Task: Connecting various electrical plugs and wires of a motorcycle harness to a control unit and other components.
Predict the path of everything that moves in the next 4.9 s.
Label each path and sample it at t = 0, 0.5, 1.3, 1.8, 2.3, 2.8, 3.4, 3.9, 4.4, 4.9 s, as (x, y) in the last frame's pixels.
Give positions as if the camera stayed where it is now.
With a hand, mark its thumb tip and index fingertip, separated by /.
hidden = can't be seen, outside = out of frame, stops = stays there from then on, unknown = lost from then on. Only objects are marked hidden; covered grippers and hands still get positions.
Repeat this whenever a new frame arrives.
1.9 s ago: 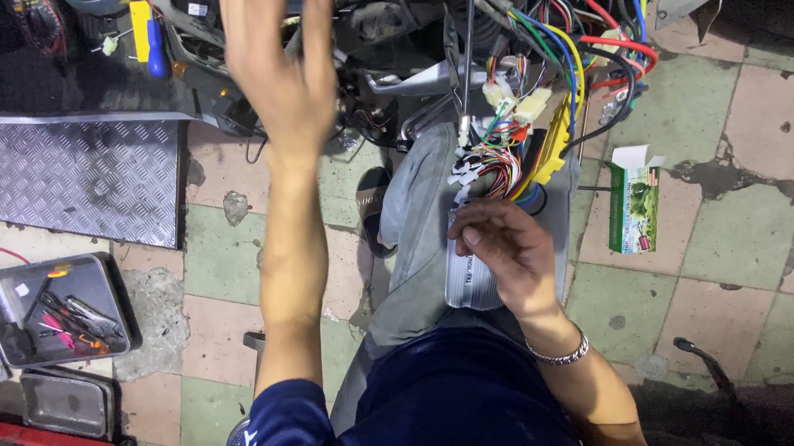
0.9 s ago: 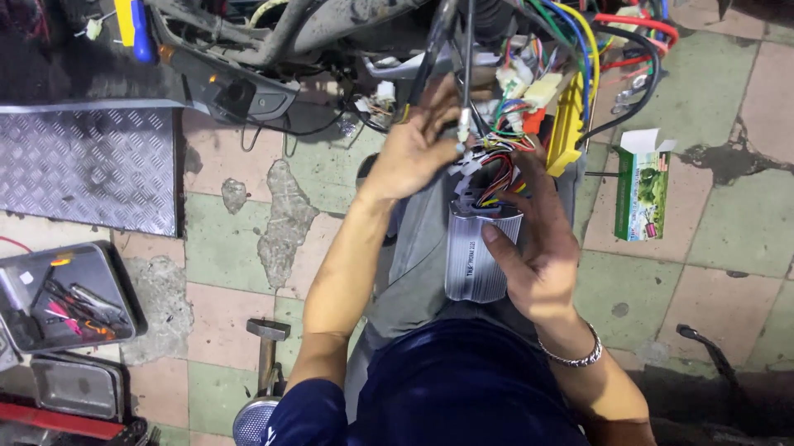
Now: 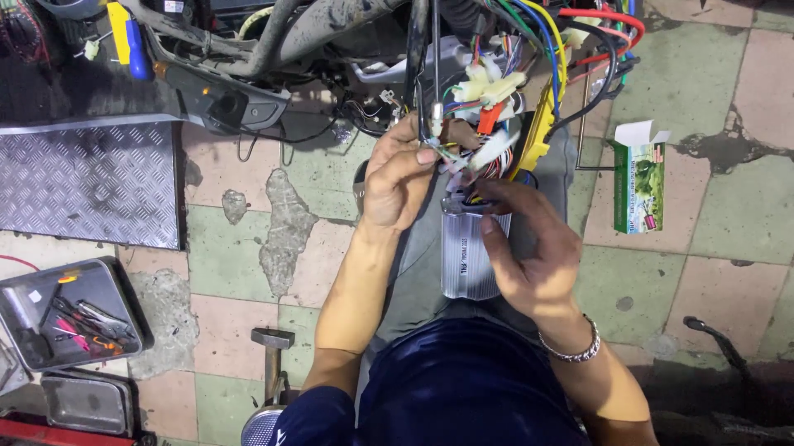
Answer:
harness cable with white plug: (454, 161) (449, 179) (444, 198) (432, 181) (411, 169) (382, 144) (368, 109) (365, 143) (398, 146) (406, 151)
yellow terminal block: (537, 130) (537, 130) (537, 130) (537, 130) (537, 130) (537, 130) (537, 130) (537, 130) (537, 130) (569, 126)
left hand: (442, 157)/(446, 135) (431, 160)/(443, 133) (454, 153)/(447, 122) (411, 130)/(425, 107) (378, 118)/(391, 112) (335, 85)/(353, 84) (328, 49)/(345, 50) (339, 77)/(351, 72) (377, 93)/(389, 90) (394, 125)/(393, 102)
right hand: (479, 216)/(486, 184) (452, 182)/(462, 163) (438, 196)/(435, 186) (456, 199)/(499, 132) (444, 185)/(513, 104) (434, 173)/(467, 76) (450, 138)/(501, 40) (439, 189)/(484, 113) (471, 195)/(481, 145) (532, 145)/(601, 112)

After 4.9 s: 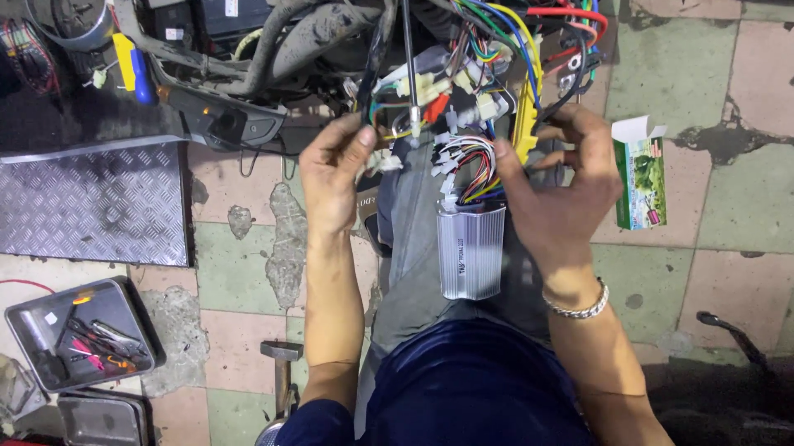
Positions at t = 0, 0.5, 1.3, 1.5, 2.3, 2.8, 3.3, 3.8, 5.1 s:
harness cable with white plug: (385, 161) (362, 182) (386, 199) (387, 205) (427, 206) (441, 186) (436, 193) (435, 198) (440, 211)
yellow terminal block: (526, 121) (517, 111) (514, 110) (515, 109) (483, 138) stops
left hand: (369, 137)/(368, 116) (345, 135)/(353, 118) (378, 186)/(384, 145) (381, 189)/(390, 156) (392, 159)/(380, 131) (306, 72)/(299, 53) (365, 126)/(348, 106) (428, 198)/(420, 188) (415, 190)/(416, 182)
right hand: (498, 142)/(555, 105) (514, 142)/(541, 120) (508, 138)/(538, 115) (507, 137)/(541, 113) (438, 174)/(421, 163) (441, 198)/(431, 175) (430, 209)/(435, 178) (426, 205)/(432, 186) (444, 200)/(441, 188)

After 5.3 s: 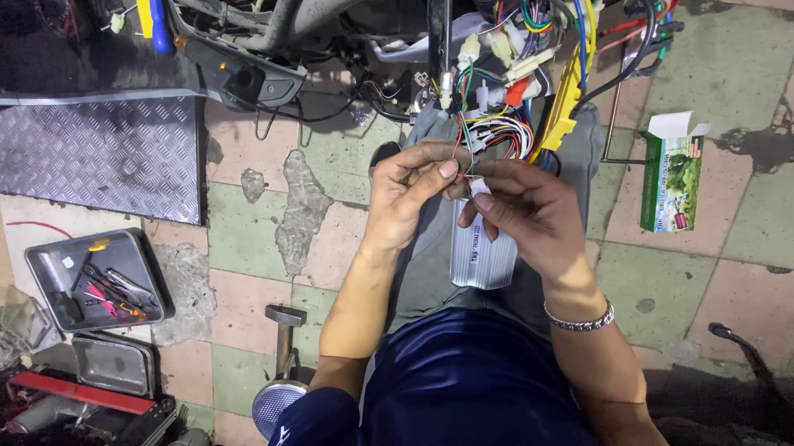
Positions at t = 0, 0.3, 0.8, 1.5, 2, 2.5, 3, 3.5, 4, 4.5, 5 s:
harness cable with white plug: (478, 186) (476, 188) (461, 186) (465, 196) (418, 152) (410, 172) (440, 171) (451, 159) stops
yellow terminal block: (563, 109) (563, 109) (563, 109) (563, 109) (563, 109) (567, 127) (554, 128) (532, 118) stops
controller wire bundle with connectors: (499, 138) (499, 138) (499, 138) (499, 138) (499, 138) (499, 138) (483, 159) (484, 145) (477, 138) (449, 150) (431, 149)
left hand: (457, 164)/(462, 152) (470, 178)/(472, 161) (455, 164)/(453, 163) (450, 181)/(451, 168) (425, 162)/(428, 149) (447, 164)/(445, 150) (465, 187)/(448, 141) (471, 184)/(462, 189) (512, 150)/(494, 166) (464, 179)/(454, 159) (460, 185)/(450, 149)
right hand: (477, 200)/(477, 168) (480, 201)/(473, 187) (455, 200)/(454, 187) (468, 206)/(459, 191) (536, 215)/(541, 203) (559, 159)/(531, 150) (545, 194)/(536, 152) (556, 201)/(533, 171) (521, 227)/(536, 187) (509, 207)/(515, 184) (512, 175)/(502, 142)

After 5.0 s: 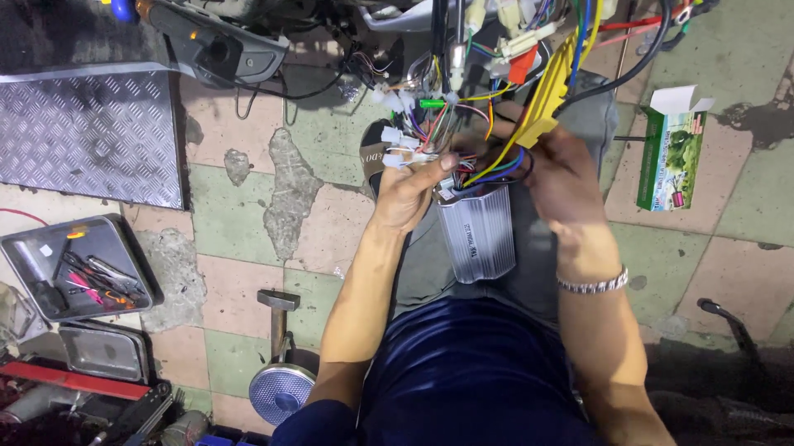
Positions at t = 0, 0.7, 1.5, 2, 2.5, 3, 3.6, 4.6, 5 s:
silver ribbed control unit: (478, 235) (470, 238) (444, 247) (443, 238) (444, 237) (437, 240) (449, 240) (441, 241) (441, 241)
harness cable with white plug: (446, 135) (446, 135) (446, 135) (446, 135) (446, 135) (446, 135) (446, 135) (446, 135) (428, 137)
controller wire bundle with connectors: (422, 134) (411, 132) (380, 174) (375, 172) (386, 170) (387, 175) (399, 172) (428, 177) (444, 166)
left hand: (459, 165)/(448, 124) (473, 120)/(458, 140) (442, 174)/(426, 171) (432, 179)/(421, 156) (431, 189)/(415, 148) (408, 184)/(413, 166) (415, 167)/(412, 172) (450, 181)/(435, 159) (415, 120)/(419, 109)
right hand: (516, 152)/(506, 116) (477, 135)/(479, 132) (439, 183)/(433, 146) (445, 162)/(440, 156) (468, 158)/(466, 151) (450, 170)/(453, 173) (448, 167)/(448, 155) (479, 174)/(477, 164) (492, 161)/(484, 157)

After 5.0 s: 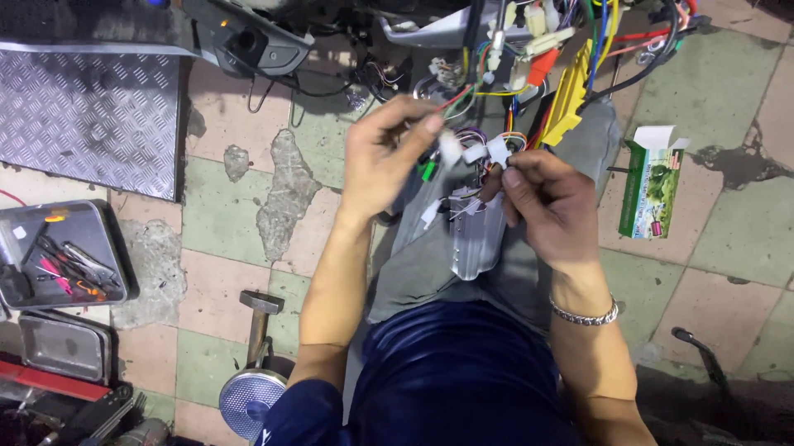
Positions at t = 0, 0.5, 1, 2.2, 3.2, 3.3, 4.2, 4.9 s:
harness cable with white plug: (449, 145) (457, 163) (457, 160) (463, 149) (465, 144) (465, 143) (462, 139) (458, 132)
controller wire bundle with connectors: (474, 168) (484, 163) (485, 160) (489, 151) (492, 152) (492, 151) (485, 155) (482, 153)
left hand: (444, 126)/(447, 116) (449, 172)/(450, 134) (454, 163)/(452, 133) (490, 182)/(476, 121) (472, 163)/(469, 133) (468, 163)/(467, 136) (471, 157)/(472, 130) (461, 150)/(454, 130)
right hand: (508, 174)/(501, 170) (502, 184)/(486, 181) (495, 186)/(483, 177) (494, 183)/(495, 174) (507, 177)/(506, 171) (506, 177)/(505, 173) (495, 178)/(491, 173) (495, 183)/(496, 157)

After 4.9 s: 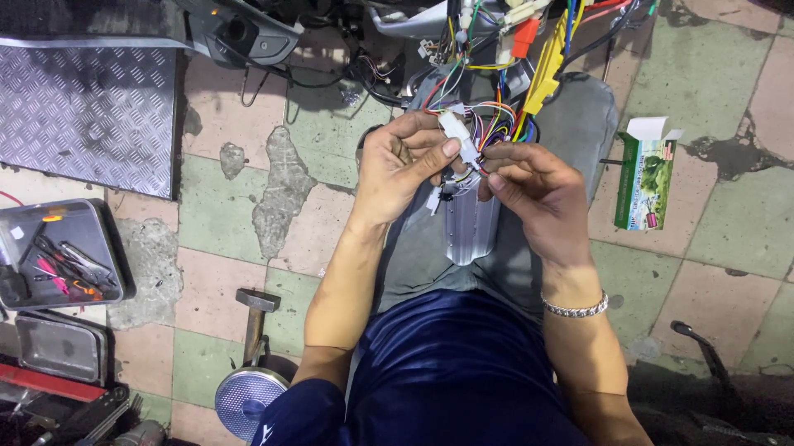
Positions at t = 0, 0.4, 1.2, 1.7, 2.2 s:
controller wire bundle with connectors: (476, 149) (479, 148) (491, 140) (495, 141) (505, 127)
left hand: (456, 145)/(449, 126) (462, 147)/(452, 126) (480, 156)/(465, 112) (491, 168)/(475, 114) (499, 174)/(483, 141)
right hand: (490, 179)/(490, 153) (479, 179)/(484, 166) (495, 173)/(493, 166) (505, 147)/(503, 140) (531, 124)/(528, 124)

